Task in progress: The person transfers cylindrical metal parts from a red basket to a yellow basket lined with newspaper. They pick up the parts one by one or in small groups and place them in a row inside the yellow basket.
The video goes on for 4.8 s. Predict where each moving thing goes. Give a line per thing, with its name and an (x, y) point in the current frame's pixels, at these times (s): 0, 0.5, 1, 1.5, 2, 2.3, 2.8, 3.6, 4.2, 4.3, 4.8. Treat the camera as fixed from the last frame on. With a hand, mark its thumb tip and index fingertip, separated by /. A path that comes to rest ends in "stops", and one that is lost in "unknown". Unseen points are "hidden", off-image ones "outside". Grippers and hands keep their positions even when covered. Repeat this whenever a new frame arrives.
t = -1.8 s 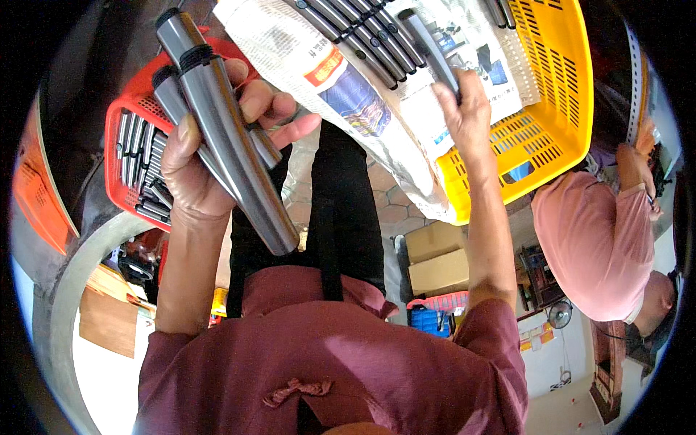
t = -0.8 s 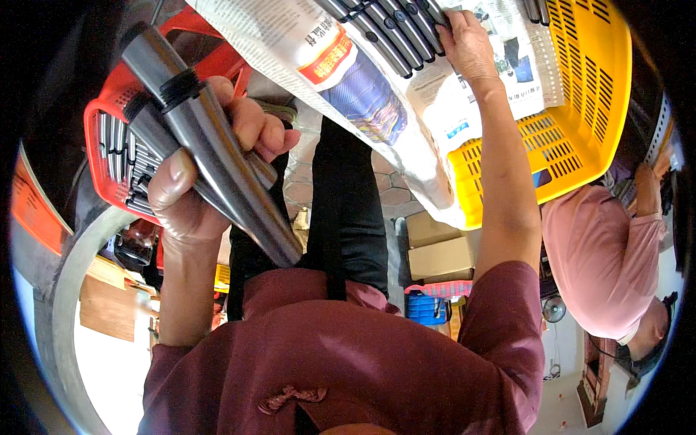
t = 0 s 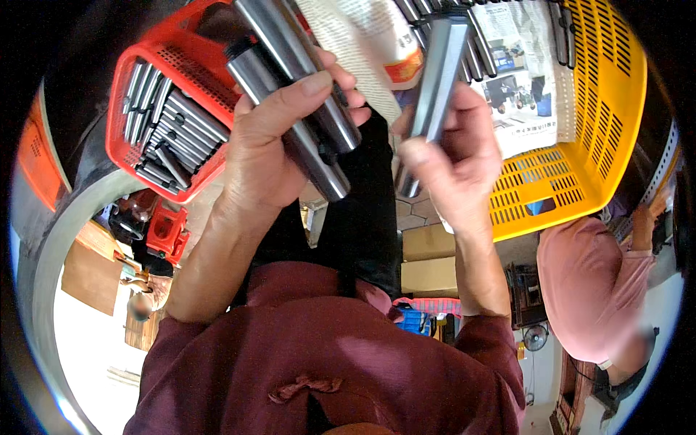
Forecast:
metal tube with black cap: (433, 100) (530, 55) (518, 50) (489, 37) (494, 46) stops
metal tube with black cap: (299, 67) (304, 63) (296, 65) (285, 79) (286, 82) (318, 120) (390, 117) (511, 50) (504, 46) (504, 46) (505, 40)
metal tube with black cap: (288, 120) (306, 109) (298, 107) (286, 121) (281, 127) (283, 151) (299, 143) (296, 109) (310, 122) (313, 120) (296, 124)
left hand: (311, 78)/(327, 59) (329, 66)/(345, 63) (316, 66)/(336, 61) (298, 83)/(322, 69) (307, 95)/(324, 75) (330, 160)/(338, 131) (329, 177)/(339, 140) (353, 121)/(349, 74) (354, 137)/(344, 112) (347, 133)/(340, 116) (323, 129)/(329, 113)
right hand: (409, 139)/(435, 80) (524, 56)/(514, 58) (527, 62)/(531, 46) (489, 46)/(497, 38) (501, 41)/(512, 34) (383, 77)/(382, 30) (420, 100)/(396, 53) (508, 53)/(515, 46) (505, 48)/(508, 41) (506, 46)/(508, 40) (504, 41)/(507, 33)

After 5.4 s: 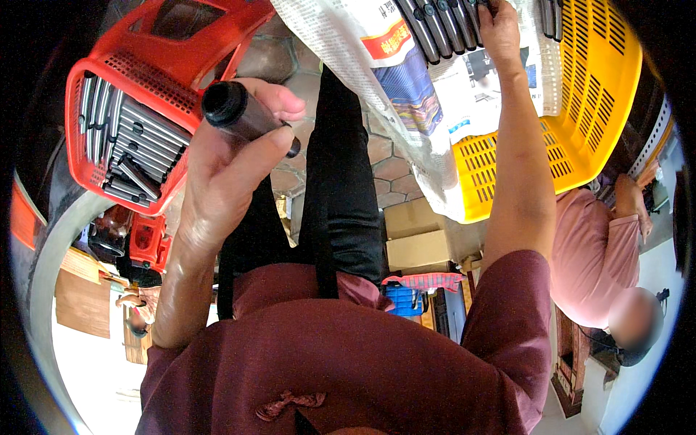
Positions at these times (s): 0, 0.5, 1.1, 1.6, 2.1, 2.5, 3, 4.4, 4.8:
metal tube with black cap: (250, 119) (234, 124) (312, 162) (517, 15) (495, 7) (495, 5) hidden hidden hidden
metal tube with black cap: hidden hidden hidden hidden hidden hidden hidden (114, 215) (131, 273)
pair of metal tubes with black caps: hidden hidden hidden hidden hidden hidden hidden (143, 215) (113, 229)
left hand: (282, 128)/(284, 102) (221, 132)/(229, 99) (325, 227)/(344, 222) (386, 189)/(428, 142) (370, 164)/(391, 123) (341, 172)/(356, 131) (233, 208)/(222, 187) (128, 208)/(136, 187) (116, 251)/(127, 218)
right hand: (484, 10)/(486, 10) (514, 15)/(517, 11) (321, 171)/(292, 144) (505, 28)/(514, 21) outside (490, 4)/outside (552, 23)/(561, 12) (134, 213)/(123, 198) (148, 261)/(124, 276)

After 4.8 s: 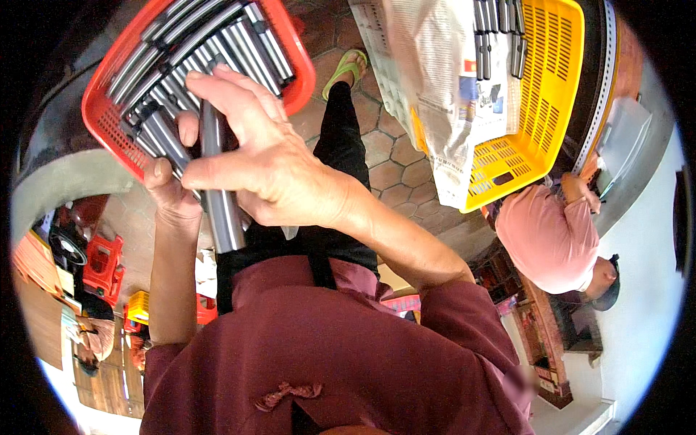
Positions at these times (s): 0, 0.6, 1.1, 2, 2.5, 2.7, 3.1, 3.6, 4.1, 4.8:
metal tube with black cap: (219, 174) (474, 73) (499, 83) (501, 58) (485, 59) stops
pair of metal tubes with black caps: (166, 139) (474, 67) (508, 81) (495, 80) (489, 83) (485, 81) (475, 73) (452, 69) (443, 69) (439, 65)
left hand: (162, 165)/(185, 137) (488, 70)/(471, 57) (526, 95)/(502, 81) (511, 94)/(487, 85) (505, 98)/(483, 88) (502, 94)/(479, 87) (492, 80)/(468, 72) (467, 71)/(451, 60) (461, 68)/(440, 60) (456, 66)/(437, 56)
right hand: (222, 183)/(191, 184) (448, 118)/(467, 66) (500, 100)/(498, 87) (503, 71)/(507, 59) (484, 65)/(489, 65) (482, 63)/(487, 63) (487, 61)/(489, 62) (442, 78)/(445, 66) (434, 84)/(438, 67) (445, 76)/(457, 62)

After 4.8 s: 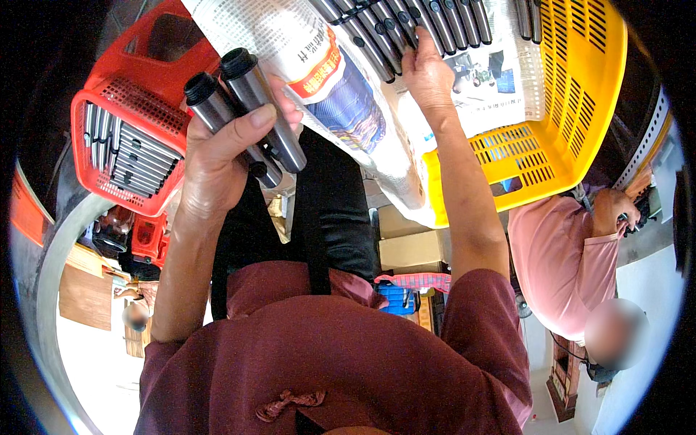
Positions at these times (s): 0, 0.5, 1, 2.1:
right hand: (408, 50)/(426, 27) (425, 40)/(445, 26) (446, 31)/(467, 12) (500, 18)/(510, 14)

